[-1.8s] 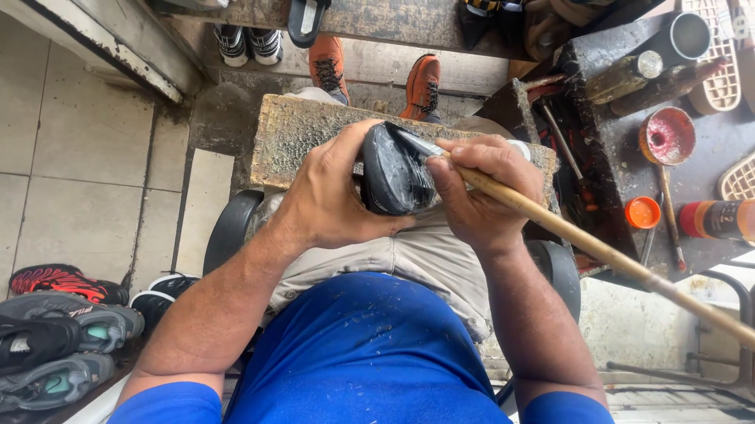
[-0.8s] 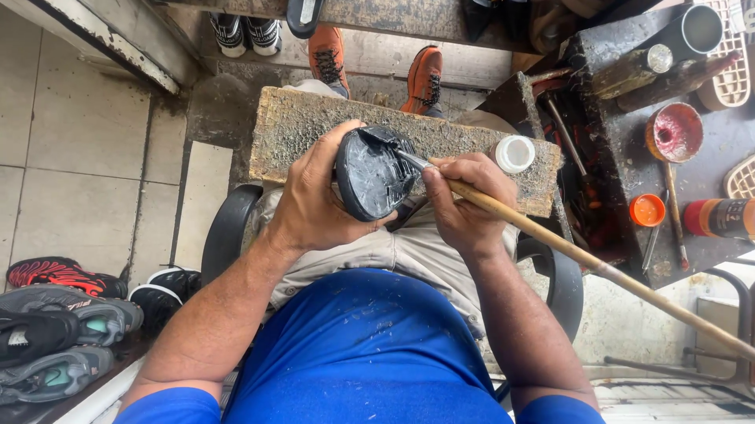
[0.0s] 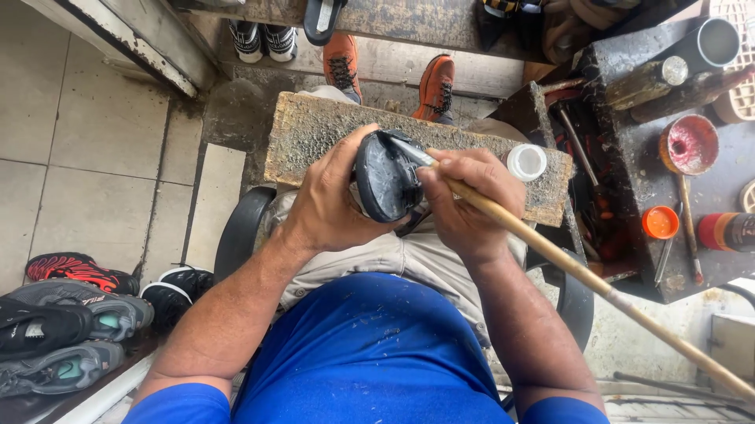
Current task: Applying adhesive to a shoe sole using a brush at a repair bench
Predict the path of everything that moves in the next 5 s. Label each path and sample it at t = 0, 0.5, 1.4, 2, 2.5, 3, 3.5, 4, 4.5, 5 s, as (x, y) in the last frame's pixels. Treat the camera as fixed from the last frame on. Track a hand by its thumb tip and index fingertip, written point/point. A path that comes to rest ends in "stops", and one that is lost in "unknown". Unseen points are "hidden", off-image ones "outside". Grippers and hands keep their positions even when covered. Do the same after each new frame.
black slide sandal: (390, 177) (391, 184) (375, 204) (380, 206) (382, 207) (373, 204) (375, 195) (386, 202) (403, 227) (414, 235)
long wooden-handled brush: (576, 270) (571, 264) (554, 227) (539, 262) (541, 264) (557, 242) (718, 189) (710, 193) (623, 259) (587, 260)
left hand: (406, 214)/(374, 129) (402, 216)/(377, 130) (357, 252)/(348, 161) (359, 253)/(353, 166) (367, 252)/(363, 168) (353, 258)/(342, 162) (380, 251)/(346, 146) (389, 264)/(369, 157) (401, 257)/(392, 191) (403, 259)/(413, 209)
right hand: (418, 169)/(439, 171) (422, 188)/(443, 189) (434, 190)/(446, 194) (408, 216)/(423, 220) (413, 219)/(423, 224) (419, 200)/(432, 202) (576, 176)/(577, 168) (572, 166)/(585, 164) (596, 226)/(568, 223) (486, 249)/(500, 240)

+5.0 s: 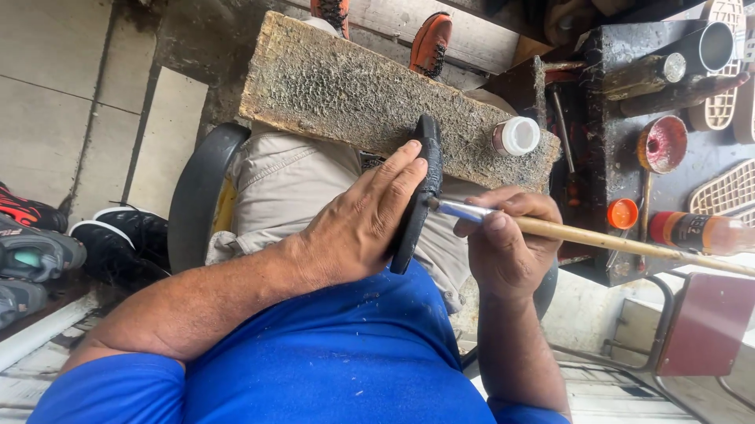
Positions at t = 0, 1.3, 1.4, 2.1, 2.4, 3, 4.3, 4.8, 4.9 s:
black slide sandal: (419, 194) (429, 200) (431, 201) (440, 192) (437, 194) (427, 203) (427, 194) stops
long wooden-handled brush: (596, 239) (607, 232) (608, 233) (607, 325) (597, 304) (597, 231) (598, 204) (596, 184) (598, 173)
left hand: (403, 219)/(422, 166) (412, 213)/(439, 163) (413, 212)/(441, 164) (415, 201)/(447, 144) (426, 205)/(444, 147) (414, 219)/(435, 178) (403, 219)/(429, 188) stops
right hand: (492, 219)/(507, 210) (515, 210)/(541, 203) (517, 214)/(541, 206) (494, 273)/(521, 279) (493, 281)/(510, 277) (501, 216)/(541, 206) (495, 198)/(515, 197) (493, 187)/(511, 183) (491, 175)/(511, 169)

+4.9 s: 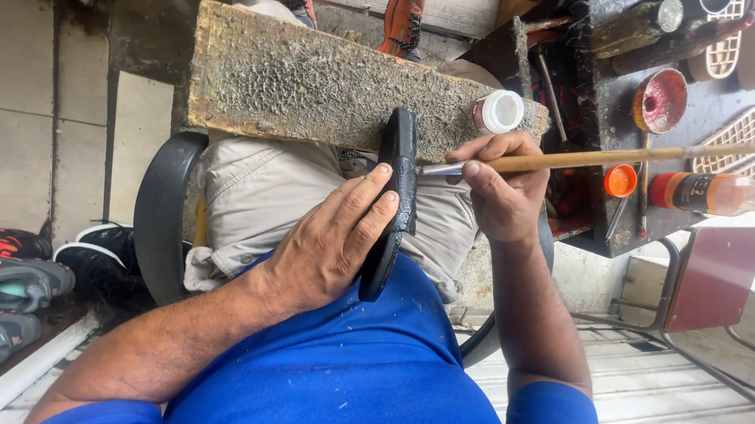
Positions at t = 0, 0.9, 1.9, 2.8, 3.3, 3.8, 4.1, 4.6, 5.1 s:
black slide sandal: (398, 200) (396, 212) (364, 170) (358, 154) (362, 133) (385, 73) (380, 72) (394, 128) (398, 161)
long wooden-handled brush: (586, 158) (564, 269) (570, 240) (570, 280) (632, 188) (732, 198) (749, 202) (663, 149) (645, 155)
left hand: (368, 232)/(395, 199) (381, 231)/(400, 183) (375, 219)/(355, 106) (358, 220)/(344, 95) (392, 176)/(424, 41) (390, 162)/(426, 36) (381, 148)/(361, 29) (378, 209)/(366, 79) (401, 229)/(398, 127)
right hand: (468, 168)/(490, 159) (453, 273)/(480, 272) (399, 224)/(431, 243) (377, 213)/(403, 228) (500, 163)/(482, 174) (597, 146)/(610, 131) (580, 136)/(587, 128) (529, 113)/(538, 107) (577, 116)/(582, 139)

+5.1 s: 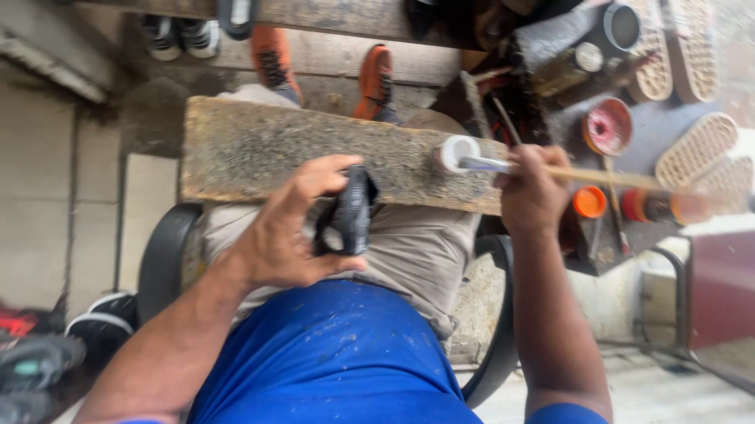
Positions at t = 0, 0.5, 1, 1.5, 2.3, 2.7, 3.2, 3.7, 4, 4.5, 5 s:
black slide sandal: (350, 212) (354, 244) (360, 236) (354, 254) (358, 263) (359, 255) (372, 247) (372, 249) (367, 263) (365, 255) (362, 252)
long wooden-handled brush: (584, 175) (571, 240) (580, 263) (582, 306) (601, 288) (592, 270) (613, 213) (601, 257) (605, 307) (578, 273) (573, 212)
left hand: (362, 269)/(344, 185) (371, 296)/(365, 214) (370, 308)/(369, 193) (373, 285)/(373, 171) (385, 260)/(385, 167) (383, 264)/(382, 160) (384, 311)/(393, 210) (379, 312)/(392, 210) (357, 273)/(386, 172) (342, 226)/(370, 159) (368, 211)/(379, 156)
right hand: (519, 150)/(529, 168) (464, 249)/(473, 227) (471, 254)/(488, 236) (453, 265)/(473, 263) (458, 245)/(489, 244) (462, 254)/(482, 253) (499, 218)/(531, 195) (489, 239)/(529, 225) (441, 273)/(477, 277) (405, 246)/(441, 248) (441, 194)/(474, 183)

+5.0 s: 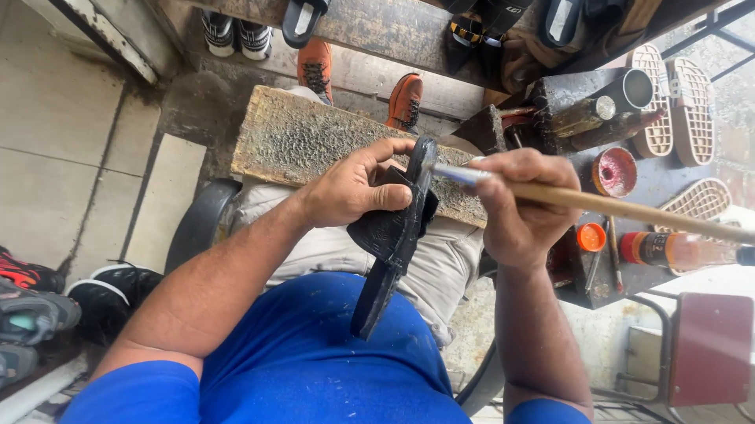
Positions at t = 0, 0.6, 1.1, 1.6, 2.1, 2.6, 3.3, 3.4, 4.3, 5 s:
black slide sandal: (394, 233) (394, 240) (391, 239) (386, 243) (388, 249) (367, 230) (372, 243) (375, 243) (369, 248) (371, 252)
long wooden-handled brush: (592, 203) (593, 190) (592, 227) (585, 223) (595, 199) (611, 189) (569, 209) (550, 205) (543, 207) (540, 237)
left hand: (408, 196)/(421, 153) (417, 210)/(423, 163) (396, 211)/(421, 162) (370, 203)/(404, 171) (378, 207)/(409, 179) (345, 191)/(368, 181) (359, 195)/(381, 199) (367, 195)/(402, 190) (359, 201)/(381, 192) (361, 210)/(383, 200)
right hand: (483, 179)/(511, 174) (482, 172)/(506, 175) (451, 206)/(476, 214) (444, 199)/(466, 210) (473, 148)/(495, 156) (503, 176)/(510, 169) (541, 189)/(528, 188) (496, 193)/(472, 200) (426, 217)/(444, 219) (418, 198)/(439, 210)

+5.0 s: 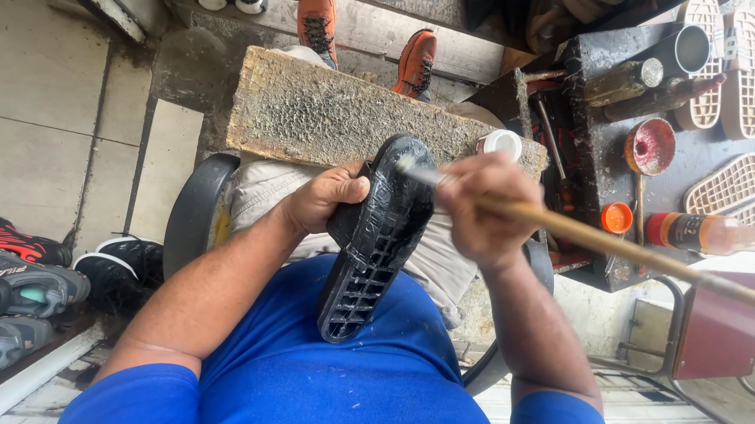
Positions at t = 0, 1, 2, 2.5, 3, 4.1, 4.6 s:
black slide sandal: (379, 236) (376, 232) (362, 221) (360, 219) (370, 226) (366, 221) (372, 227)
long wooden-handled brush: (578, 232) (561, 243) (679, 178) (657, 173) (591, 217) (524, 285) (536, 180)
left hand: (368, 190)/(393, 178) (371, 179)/(389, 178) (366, 208)/(385, 160) (371, 210)/(373, 169) (364, 215)/(378, 167) (363, 216)/(379, 164) (369, 227)/(383, 172)
right hand: (435, 182)/(459, 197) (443, 194)/(462, 209) (530, 160)/(537, 151) (544, 151)/(559, 149) (552, 206)/(528, 208) (405, 267)/(431, 268) (445, 168)/(467, 169)

